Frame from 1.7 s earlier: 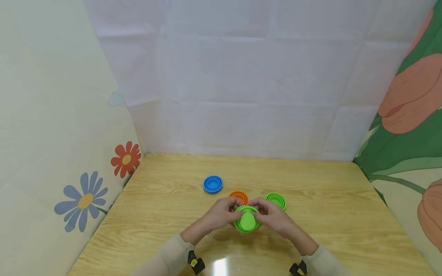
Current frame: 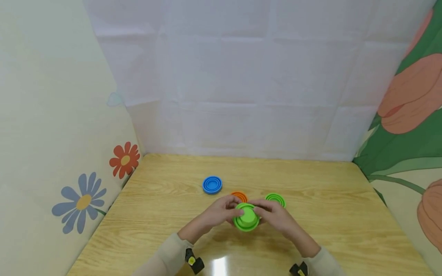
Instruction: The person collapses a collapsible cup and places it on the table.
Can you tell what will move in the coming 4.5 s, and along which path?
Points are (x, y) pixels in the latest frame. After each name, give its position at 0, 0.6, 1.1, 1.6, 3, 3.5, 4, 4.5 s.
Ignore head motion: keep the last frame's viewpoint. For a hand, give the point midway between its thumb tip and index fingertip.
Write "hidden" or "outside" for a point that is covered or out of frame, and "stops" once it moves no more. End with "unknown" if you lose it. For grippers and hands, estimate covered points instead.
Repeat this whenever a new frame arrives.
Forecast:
light green collapsible cup: (247, 217) (246, 217) (248, 209) (248, 208) (246, 212) (246, 212) (248, 217) (249, 215)

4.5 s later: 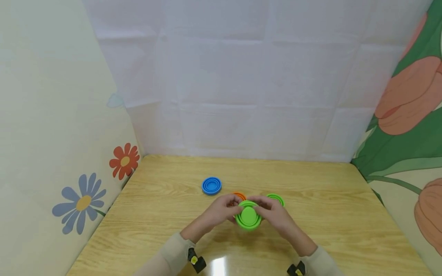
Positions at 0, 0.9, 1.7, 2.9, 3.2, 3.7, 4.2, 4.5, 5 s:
light green collapsible cup: (249, 215) (248, 210) (250, 202) (257, 197) (257, 188) (254, 182) stops
left hand: (230, 205) (228, 200) (230, 197) (233, 198) (230, 179) (231, 175) (231, 174) (232, 173) (229, 168)
right hand: (236, 201) (238, 196) (241, 196) (245, 188) (247, 181) (244, 175) (242, 172) stops

